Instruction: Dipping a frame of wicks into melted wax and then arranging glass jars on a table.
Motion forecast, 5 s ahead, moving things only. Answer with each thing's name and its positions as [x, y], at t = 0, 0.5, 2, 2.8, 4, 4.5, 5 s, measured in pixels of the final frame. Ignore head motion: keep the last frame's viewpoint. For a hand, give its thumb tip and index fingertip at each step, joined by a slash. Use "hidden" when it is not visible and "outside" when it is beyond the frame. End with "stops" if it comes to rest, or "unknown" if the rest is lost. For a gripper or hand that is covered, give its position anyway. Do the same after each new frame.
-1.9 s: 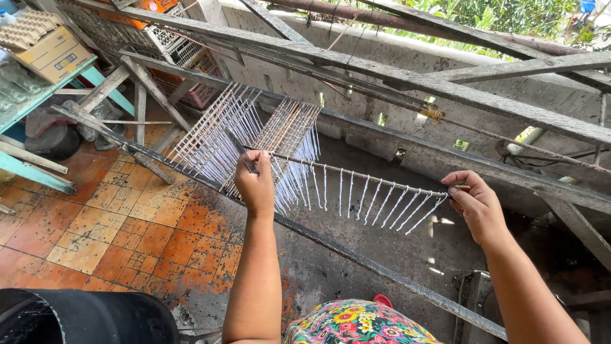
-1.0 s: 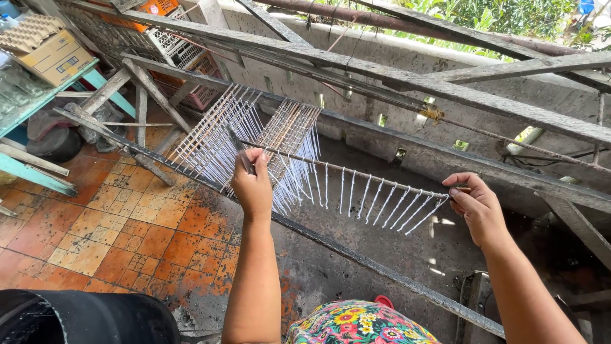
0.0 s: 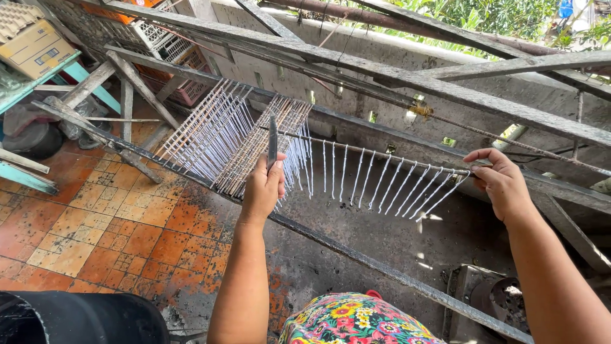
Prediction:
wooden rod with hanging white wicks: [365, 150] [370, 150] [381, 171] [339, 166] [365, 143] [362, 149] [357, 156]
knife with dark handle: [272, 145] [326, 153] [282, 161] [262, 199] [263, 180] [256, 183] [248, 187]
left hand: [278, 163]/[286, 160] [324, 174]/[326, 152] [295, 179]/[295, 172] [274, 208]/[273, 207] [285, 192]/[285, 192] [284, 191]/[281, 194] [277, 196]/[275, 197]
right hand: [475, 167]/[468, 162] [478, 168]/[471, 162] [475, 165]/[466, 156] [395, 127]/[399, 125] [370, 177]/[373, 176] [377, 182]/[376, 179] [372, 189]/[378, 189]

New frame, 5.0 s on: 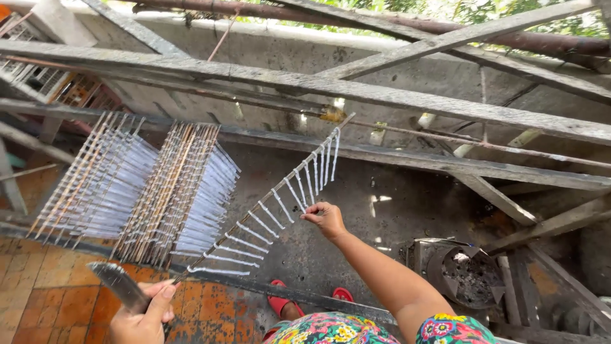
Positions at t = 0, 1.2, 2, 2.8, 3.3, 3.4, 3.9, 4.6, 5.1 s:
wooden rod with hanging white wicks: [267, 196] [215, 202] [198, 192] [197, 191] stops
knife with dark handle: [122, 289] [146, 282] [141, 282] [125, 298] [127, 293] [127, 292] [206, 245] [303, 224] [300, 224]
left hand: [168, 284]/[168, 284] [174, 280]/[175, 280] [163, 274]/[157, 271] [143, 290]/[146, 285] [144, 289]/[151, 286] [144, 290]/[148, 284] [186, 255]/[193, 260] [112, 247]/[109, 248] [119, 254]/[118, 254]
right hand: [301, 217]/[307, 215] [217, 209]/[218, 209] [198, 189]/[200, 192] [191, 191]/[196, 193] [188, 191]/[192, 194] [192, 190]/[196, 193] [198, 230]/[191, 247] [294, 216]/[289, 222] [288, 216]/[284, 220]

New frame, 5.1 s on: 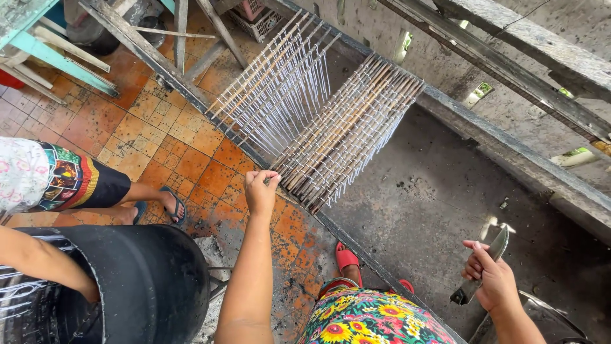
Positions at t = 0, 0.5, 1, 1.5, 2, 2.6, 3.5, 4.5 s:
knife with dark handle: [487, 262] [491, 266] [497, 271] [499, 272] [499, 274] [507, 277] [554, 320] outside
left hand: [277, 177]/[277, 177] [287, 181]/[285, 181] [294, 188]/[293, 187] [295, 187]/[293, 188] [300, 193]/[303, 193] [306, 200]/[310, 201] [334, 220]/[335, 216] outside/[398, 340]
right hand: [475, 243]/[464, 242] [478, 248]/[469, 247] [484, 251]/[474, 251] [486, 254]/[476, 252] [488, 255]/[479, 254] [494, 257]/[484, 256] [541, 297]/[527, 292] [459, 334]/[461, 329]

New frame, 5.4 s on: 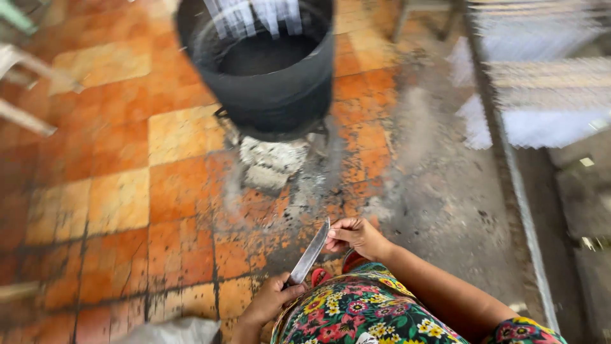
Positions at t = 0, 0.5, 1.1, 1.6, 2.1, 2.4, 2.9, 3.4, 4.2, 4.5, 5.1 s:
knife with dark handle: [309, 255] [221, 279] [140, 269] [84, 262] [92, 125] [108, 104] [141, 90] [144, 80] [70, 42] [25, 27] outside
left hand: [305, 285]/[306, 286] [231, 301]/[235, 306] unknown
right hand: [330, 233]/[327, 239] [292, 219]/[294, 218] [286, 168]/[295, 169] [191, 179]/[199, 177] [103, 116]/[102, 120] [110, 94]/[113, 93] [144, 89]/[147, 88] [149, 80]/[152, 81] [78, 29]/[78, 35] [38, 22]/[41, 23] outside

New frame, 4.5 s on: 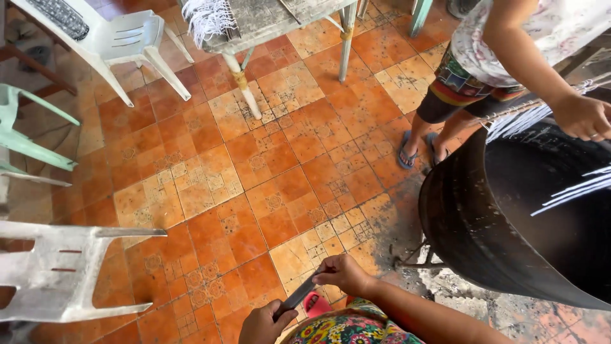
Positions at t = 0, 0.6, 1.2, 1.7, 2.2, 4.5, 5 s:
knife with dark handle: [299, 294] [296, 157] [283, 75] [321, 13] outside outside outside
left hand: [298, 308]/[290, 316] [286, 157]/[286, 169] [272, 59]/[271, 69] [307, 1]/[310, 8] outside unknown
right hand: [315, 278]/[319, 280] [316, 138]/[311, 130] [301, 61]/[301, 58] [343, 29]/[368, 19] outside outside unknown

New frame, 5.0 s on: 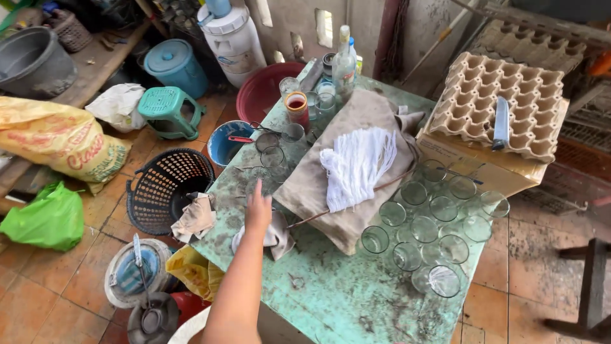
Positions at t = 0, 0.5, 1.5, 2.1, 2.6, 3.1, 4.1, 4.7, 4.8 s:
clear glass jar: [275, 163] [253, 176] [345, 286] [352, 274] stops
clear glass jar: [294, 140] [294, 140] [294, 140] [294, 140] [292, 134] [243, 166] outside outside outside
left hand: [269, 198]/[260, 182] [258, 188]/[253, 190] [334, 302]/[334, 295] [338, 287]/[342, 277] [292, 150]/[289, 133] [236, 179]/[231, 179] outside outside/[356, 335] [286, 270]/[285, 268]

